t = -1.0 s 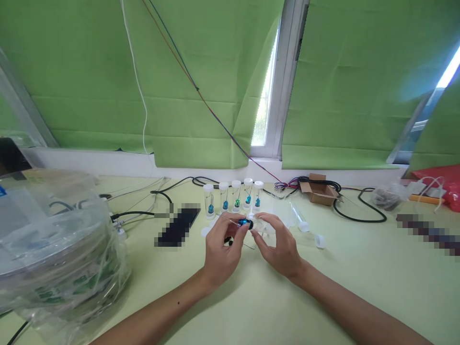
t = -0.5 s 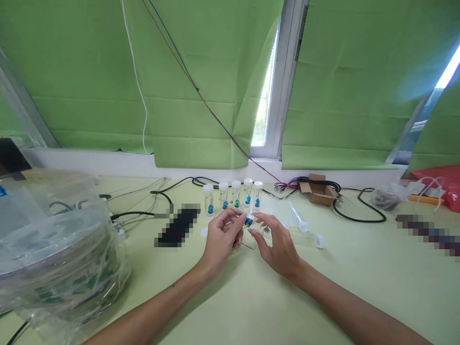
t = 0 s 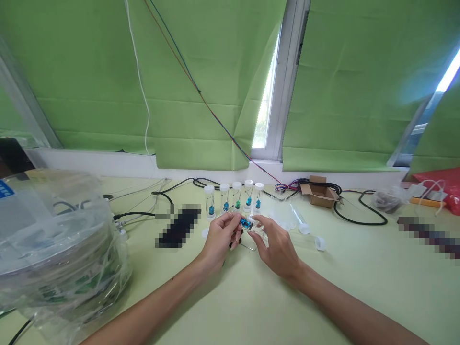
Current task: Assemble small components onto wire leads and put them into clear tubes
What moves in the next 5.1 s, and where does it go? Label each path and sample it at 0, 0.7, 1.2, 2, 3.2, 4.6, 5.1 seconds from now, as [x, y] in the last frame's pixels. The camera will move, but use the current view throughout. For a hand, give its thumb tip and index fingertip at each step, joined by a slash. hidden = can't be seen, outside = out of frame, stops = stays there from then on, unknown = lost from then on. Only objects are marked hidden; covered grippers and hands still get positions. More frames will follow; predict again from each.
blue bells on a wire lead: [247, 223] [257, 228] [260, 229] [259, 229] [261, 231] hidden hidden
left hand: [242, 212]/[243, 223] [241, 211]/[238, 226] [244, 214]/[238, 223] [243, 216]/[235, 223] [248, 218]/[245, 224] [252, 236]/[239, 235] [251, 227]/[247, 228]
right hand: [253, 233]/[252, 219] [253, 232]/[253, 218] [254, 232]/[253, 218] [254, 233]/[252, 219] [255, 234]/[251, 222] [251, 241]/[244, 228] [251, 239]/[244, 226]

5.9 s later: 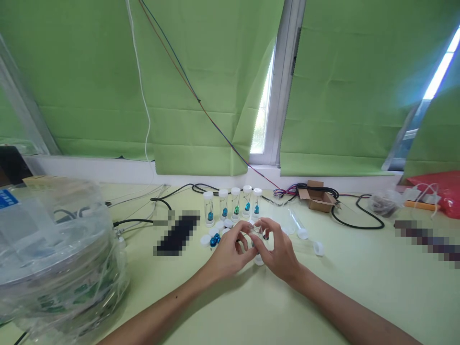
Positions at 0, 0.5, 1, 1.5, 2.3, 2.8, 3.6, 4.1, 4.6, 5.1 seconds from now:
blue bells on a wire lead: hidden [253, 249] [252, 248] [249, 244] [240, 235] [234, 229] stops
clear plastic tube: [256, 243] [254, 244] [253, 244] [250, 240] [235, 225] stops
left hand: [257, 245]/[256, 233] [254, 245]/[254, 223] [253, 246]/[256, 227] [256, 245]/[251, 220] [242, 225]/[232, 204] [243, 224]/[235, 207] stops
right hand: [256, 236]/[260, 221] [256, 238]/[258, 222] [255, 238]/[257, 223] [263, 234]/[262, 221] [270, 235]/[263, 234] [271, 237]/[263, 239] [252, 239]/[248, 227] [251, 238]/[247, 224] [257, 237]/[247, 225] [256, 233]/[250, 227]

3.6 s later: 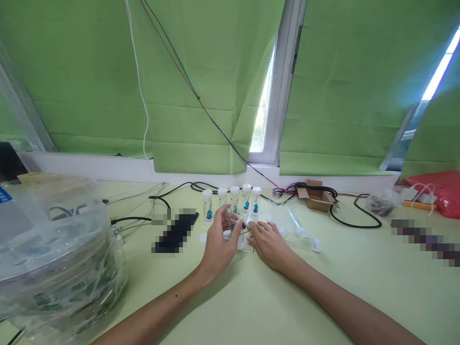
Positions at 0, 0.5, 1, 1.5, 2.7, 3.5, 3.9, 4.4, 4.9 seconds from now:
blue bells on a wire lead: [233, 228] [233, 228] [233, 228] [233, 227] [229, 226] [227, 230] [231, 237] stops
clear plastic tube: [234, 224] [234, 224] [234, 224] [233, 223] [230, 222] [234, 224] [237, 231] [240, 232] [241, 232]
left hand: [240, 221]/[233, 206] [241, 222]/[233, 207] [242, 223]/[234, 208] [241, 223]/[233, 207] [237, 221]/[229, 205] [237, 225]/[242, 208] [240, 229]/[247, 214] [242, 233]/[252, 218] [246, 234]/[253, 218]
right hand: [251, 237]/[247, 225] [250, 237]/[245, 222] [255, 236]/[246, 223] [254, 231]/[248, 226] [246, 247]/[245, 251] [259, 225]/[256, 230] [263, 224]/[255, 226] [264, 223]/[255, 221] [265, 223]/[258, 221]

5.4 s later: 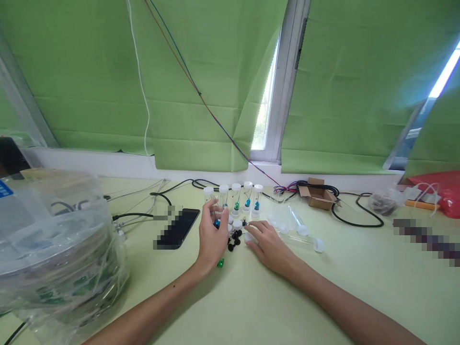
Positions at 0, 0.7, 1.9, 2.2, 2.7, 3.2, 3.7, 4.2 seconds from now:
blue bells on a wire lead: [217, 223] [236, 235] hidden hidden hidden hidden [241, 247] [244, 238]
clear plastic tube: [218, 215] [244, 227] [251, 243] [252, 244] [253, 244] [252, 245] [251, 242] [258, 233]
white tube cap: [250, 238] [254, 217] [266, 234] hidden hidden hidden [268, 234] [279, 224]
left hand: [227, 209]/[219, 201] [249, 232]/[248, 218] [257, 251]/[262, 245] [255, 253]/[261, 248] [256, 256]/[262, 246] [254, 256]/[261, 243] [259, 248]/[263, 237] [259, 245]/[259, 229]
right hand: [249, 240]/[243, 231] [263, 220]/[254, 212] [260, 228]/[264, 239] [261, 231]/[265, 242] [260, 233]/[264, 244] [258, 230]/[264, 244] [257, 228]/[262, 236] [284, 211]/[267, 223]

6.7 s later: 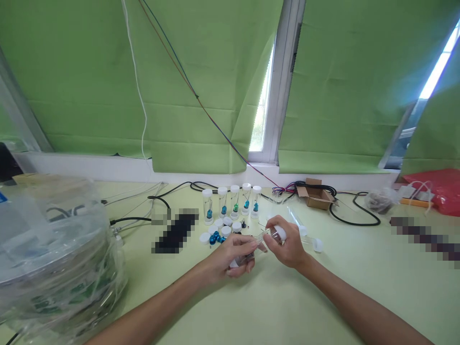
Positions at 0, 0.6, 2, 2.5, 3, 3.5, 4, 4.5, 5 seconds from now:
blue bells on a wire lead: hidden [255, 240] [252, 208] [253, 208] [259, 206] [243, 232] [237, 237] [230, 229] [224, 226]
clear plastic tube: [259, 242] [261, 235] [253, 201] [254, 201] [261, 200] [249, 223] [243, 228] [234, 221] [226, 220]
white tube cap: [280, 233] [278, 222] hidden [256, 190] [265, 184] hidden hidden hidden hidden
left hand: [258, 241]/[267, 252] [253, 236]/[257, 242] [260, 275]/[266, 275] [259, 275]/[265, 278] [255, 253]/[261, 252] [252, 237]/[246, 217] [254, 235]/[248, 234] [251, 228]/[243, 217] [239, 218]/[235, 220]
right hand: [263, 234]/[269, 233] [262, 220]/[266, 222] [256, 186]/[254, 181] [256, 195]/[253, 189] [262, 186]/[259, 180] [254, 196]/[260, 210] [248, 203]/[262, 211] [240, 221]/[244, 220] [247, 227]/[247, 230]

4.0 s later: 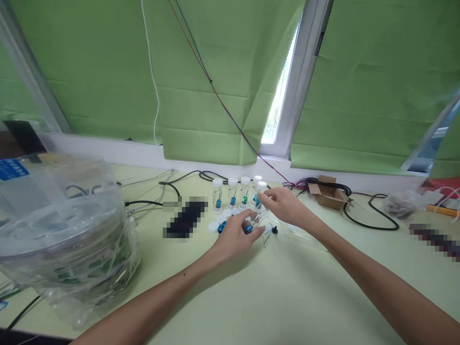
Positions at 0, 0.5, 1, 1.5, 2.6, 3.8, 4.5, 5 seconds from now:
blue bells on a wire lead: [248, 228] [241, 219] [234, 216] [235, 217] [240, 221] [244, 226] stops
clear plastic tube: [254, 219] [246, 211] [237, 210] [240, 211] [247, 211] [250, 217] stops
left hand: [266, 227]/[259, 226] [263, 220]/[255, 208] [251, 209]/[245, 210] [250, 211]/[246, 215] [257, 217]/[253, 214] [261, 223]/[255, 228] [256, 220]/[248, 227] [256, 221]/[249, 228]
right hand: [262, 194]/[277, 204] [253, 212]/[255, 211] [257, 219]/[256, 222] [269, 224]/[261, 225] [264, 190]/[265, 199] [260, 206]/[255, 203] [259, 208]/[268, 213] [258, 206]/[271, 212]

